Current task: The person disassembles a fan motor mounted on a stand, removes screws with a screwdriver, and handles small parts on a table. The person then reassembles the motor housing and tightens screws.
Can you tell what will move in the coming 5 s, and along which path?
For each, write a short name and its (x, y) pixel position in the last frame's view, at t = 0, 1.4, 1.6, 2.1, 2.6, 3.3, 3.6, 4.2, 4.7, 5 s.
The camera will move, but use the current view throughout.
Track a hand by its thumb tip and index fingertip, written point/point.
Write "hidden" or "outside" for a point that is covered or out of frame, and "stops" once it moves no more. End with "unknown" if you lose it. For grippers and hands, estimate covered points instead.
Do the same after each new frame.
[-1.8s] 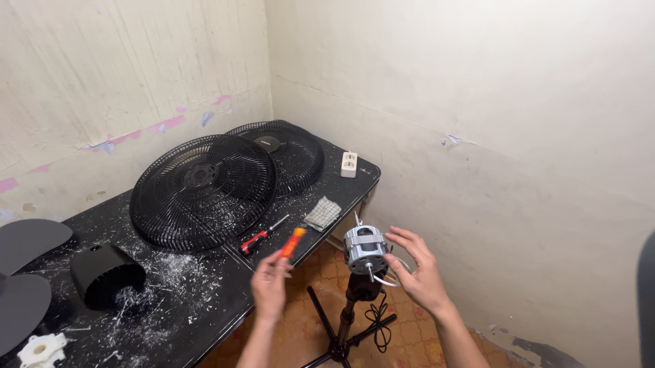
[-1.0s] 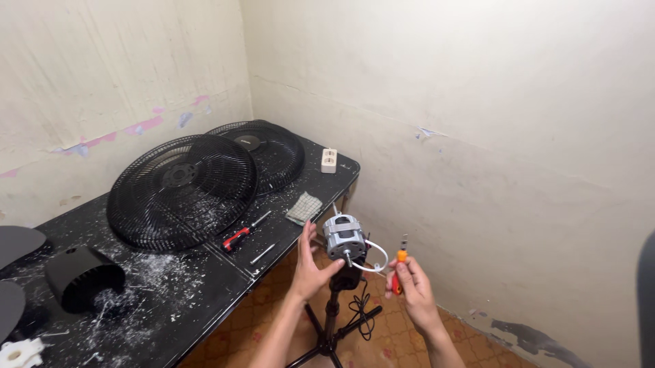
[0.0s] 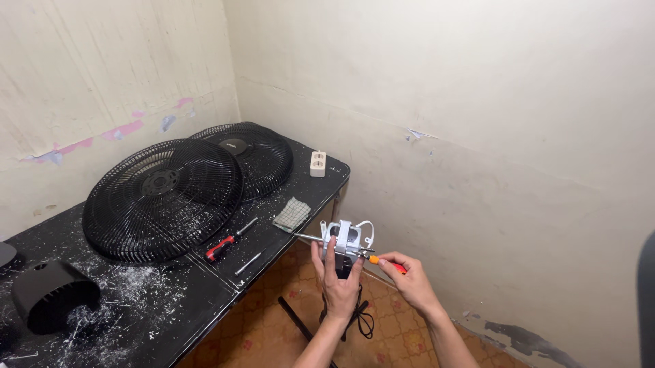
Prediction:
left hand: (360, 261)/(332, 236) (362, 261)/(339, 234) (362, 262)/(339, 234) (363, 265)/(340, 236) (366, 265)/(342, 237) (361, 264)/(344, 236) (345, 254)/(345, 238) (367, 262)/(343, 243) stops
right hand: (382, 262)/(377, 261) (373, 265)/(373, 251) (371, 265)/(373, 250) (379, 263)/(369, 266) (375, 263)/(373, 250) (377, 265)/(383, 261) (376, 265)/(376, 254) (382, 260)/(382, 257) (381, 257)/(383, 249) (381, 259)/(384, 249)

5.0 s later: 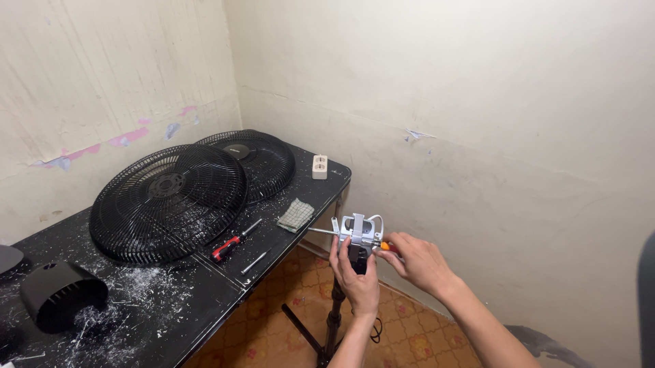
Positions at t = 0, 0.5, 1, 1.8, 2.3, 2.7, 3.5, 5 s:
right hand: (385, 252)/(387, 243) (381, 252)/(384, 240) (380, 252)/(380, 239) (383, 252)/(384, 242) (392, 246)/(389, 252) (386, 253)/(386, 244) (384, 253)/(385, 243) (377, 262)/(363, 238)

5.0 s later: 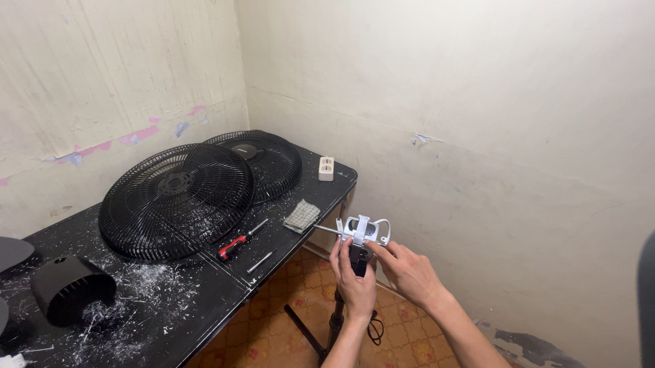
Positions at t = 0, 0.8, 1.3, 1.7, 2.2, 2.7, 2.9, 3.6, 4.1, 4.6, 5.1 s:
orange and red handled screwdriver: hidden (378, 247) (382, 246) (379, 246) (380, 245) (386, 248) (391, 256) (328, 263) (280, 264) (248, 257) (243, 262)
long silver bolt: hidden hidden hidden hidden hidden (372, 244) (377, 250) (322, 257) (216, 323) (181, 334) (179, 335)
small silver nut: hidden hidden hidden hidden hidden hidden hidden (300, 291) (229, 312) (193, 318) (189, 319)
left hand: (371, 258)/(349, 237) (352, 244)/(350, 236) (353, 237)/(355, 233) (353, 234)/(354, 230) (356, 241)/(356, 236) (343, 243)/(347, 241) (321, 253)/(332, 256) (282, 261)/(290, 261) (204, 298)/(208, 291) (170, 309)/(183, 294) (155, 313)/(185, 291)
right hand: (383, 264)/(369, 240) (366, 248)/(368, 234) (368, 244)/(371, 233) (368, 244)/(371, 232) (370, 243)/(374, 233) (375, 248)/(379, 239) (378, 253)/(381, 247) (330, 269)/(322, 265) (280, 251)/(284, 233) (254, 244)/(259, 243) (246, 249)/(252, 248)

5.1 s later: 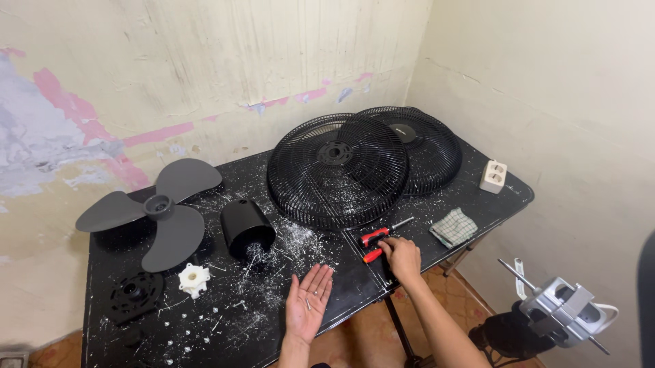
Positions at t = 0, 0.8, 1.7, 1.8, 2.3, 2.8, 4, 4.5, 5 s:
long silver bolt: (307, 304) (309, 304) (324, 297) (335, 296) (399, 346) (474, 362) (510, 352) hidden hidden
small silver nut: (317, 292) (318, 293) (332, 283) (343, 280) (409, 330) (482, 348) (494, 348) (494, 347) hidden
left hand: (292, 275)/(319, 264) (292, 275)/(321, 265) (286, 275)/(329, 252) (293, 273)/(340, 247) (353, 311)/(409, 287) (433, 311)/(497, 302) (439, 308)/(505, 303) (441, 308)/(505, 303) (446, 312)/(507, 305)
right hand: (380, 241)/(384, 241) (391, 277)/(385, 266) (359, 301)/(356, 294) (361, 300)/(359, 294) (414, 339)/(418, 321) (481, 353)/(486, 340) (525, 363)/(523, 350) (510, 360)/(508, 348) outside/(501, 349)

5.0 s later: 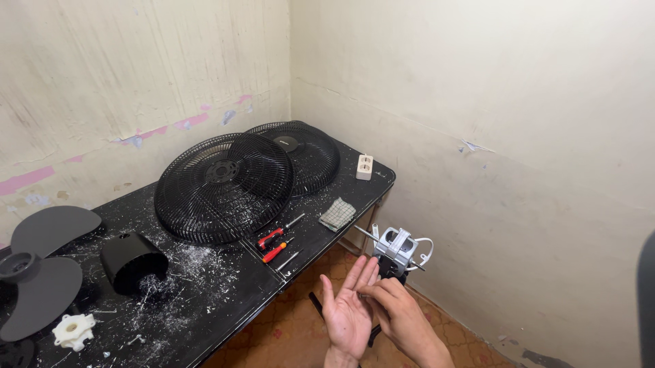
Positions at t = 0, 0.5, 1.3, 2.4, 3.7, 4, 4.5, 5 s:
long silver bolt: hidden hidden (358, 304) (372, 283) (368, 277) (369, 278) (346, 303) (307, 288)
small silver nut: hidden hidden (355, 303) (369, 282) (366, 277) (367, 277) (345, 302) (306, 288)
left hand: (320, 277)/(365, 257) (323, 275)/(360, 257) (320, 276)/(355, 255) (348, 276)/(365, 274) (359, 273)/(364, 258) (330, 263)/(365, 245) (303, 251)/(343, 223) (304, 289)/(307, 288)
right hand: (370, 305)/(362, 291) (371, 311)/(364, 296) (361, 313)/(362, 305) (374, 292)/(374, 277) (369, 285)/(374, 277) (371, 285)/(374, 279) (350, 308)/(353, 300) (310, 290)/(312, 281)

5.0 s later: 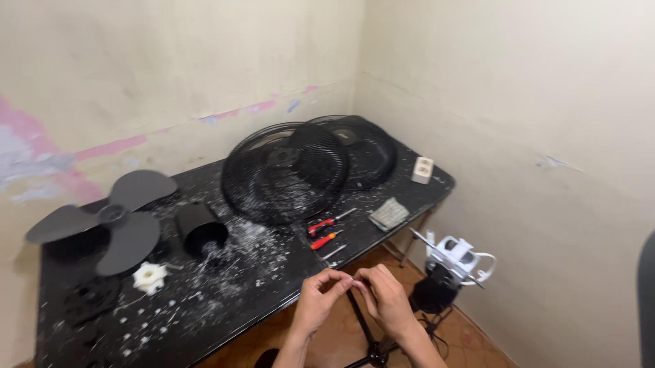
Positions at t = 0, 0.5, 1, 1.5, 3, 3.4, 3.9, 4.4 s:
long silver bolt: (354, 281) (250, 298) (188, 304) (192, 305) (194, 300) (191, 296) hidden hidden
small silver nut: (353, 281) (249, 298) (187, 304) (192, 305) (194, 300) (191, 296) hidden hidden
left hand: (348, 282)/(350, 282) (251, 302)/(250, 298) (186, 306)/(186, 302) (194, 304)/(195, 301) (197, 302)/(198, 289) (258, 269)/(253, 270) (370, 266)/(366, 264) (323, 240)/(321, 231)
right hand: (355, 284)/(359, 276) (258, 304)/(258, 294) (247, 300)/(248, 296) (249, 298)/(250, 295) (255, 295)/(255, 291) (300, 282)/(302, 279) (396, 294)/(398, 290) (469, 290)/(473, 279)

